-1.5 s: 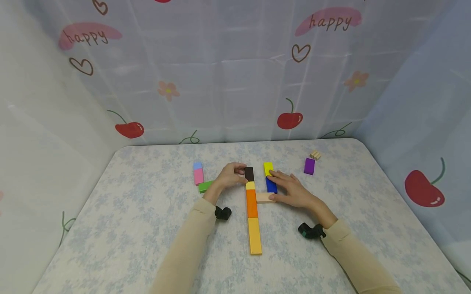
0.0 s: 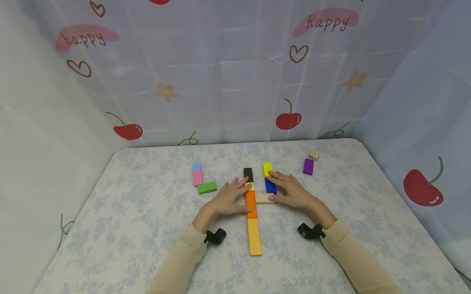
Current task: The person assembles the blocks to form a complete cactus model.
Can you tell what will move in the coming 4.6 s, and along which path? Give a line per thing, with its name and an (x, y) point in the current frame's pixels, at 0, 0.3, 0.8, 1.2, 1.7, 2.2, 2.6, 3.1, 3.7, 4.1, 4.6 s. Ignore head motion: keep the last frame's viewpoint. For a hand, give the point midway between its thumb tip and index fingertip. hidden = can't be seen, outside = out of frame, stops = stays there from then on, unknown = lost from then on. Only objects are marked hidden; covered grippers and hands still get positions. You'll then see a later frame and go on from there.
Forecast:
purple block: (308, 167) (308, 167) (308, 167) (308, 167) (308, 167) (308, 167) (308, 167) (308, 166) (306, 162) (289, 152) (258, 150)

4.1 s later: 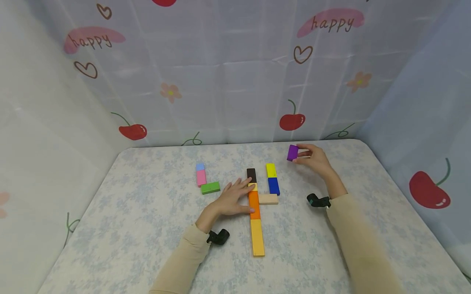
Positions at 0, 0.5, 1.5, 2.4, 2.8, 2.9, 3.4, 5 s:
purple block: (293, 153) (262, 151) (251, 160) stops
right hand: (297, 152) (265, 150) (254, 159) (254, 161) (254, 161) (254, 160) (263, 154) (324, 150)

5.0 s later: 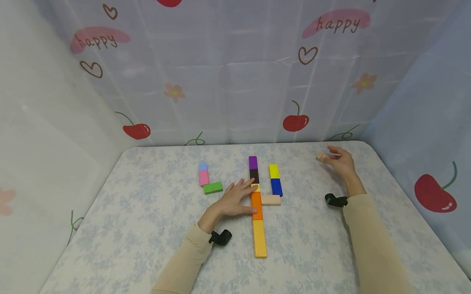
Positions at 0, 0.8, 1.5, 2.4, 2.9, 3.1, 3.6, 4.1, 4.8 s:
small ridged wooden block: (322, 158) (322, 157) (322, 157) (320, 155) (305, 147) (294, 143) (269, 140) (257, 144) (254, 149)
right hand: (328, 152) (325, 156) (325, 157) (324, 155) (309, 146) (299, 143) (273, 141) (260, 144) (258, 148)

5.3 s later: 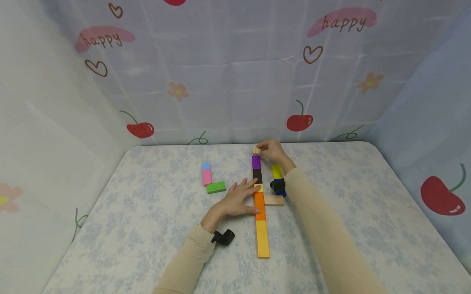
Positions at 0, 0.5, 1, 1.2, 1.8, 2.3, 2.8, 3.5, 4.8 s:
right hand: (260, 150) (260, 152) (260, 152) (260, 152) (259, 152) (262, 148) (270, 148) (286, 171) (279, 191)

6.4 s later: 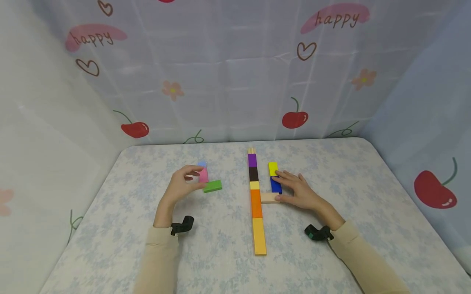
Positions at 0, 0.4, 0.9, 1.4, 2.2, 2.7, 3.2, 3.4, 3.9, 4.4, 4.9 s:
green block: (213, 186) (213, 186) (212, 186) (212, 185) (212, 186) (212, 185) (213, 183) (216, 182) (232, 179) (239, 180) (240, 182)
left hand: (207, 177) (205, 184) (208, 187) (209, 187) (209, 187) (208, 186) (210, 183) (213, 182) (229, 179) (235, 180) (237, 181)

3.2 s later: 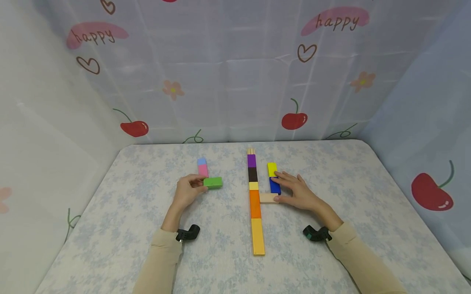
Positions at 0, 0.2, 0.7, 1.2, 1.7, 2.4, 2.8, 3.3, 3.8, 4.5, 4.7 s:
green block: (213, 183) (215, 181) (232, 179) (238, 180) (239, 182) stops
left hand: (209, 183) (212, 182) (228, 179) (234, 180) (236, 181) (236, 182) (236, 183) (236, 183) (235, 182) (208, 165) (202, 167)

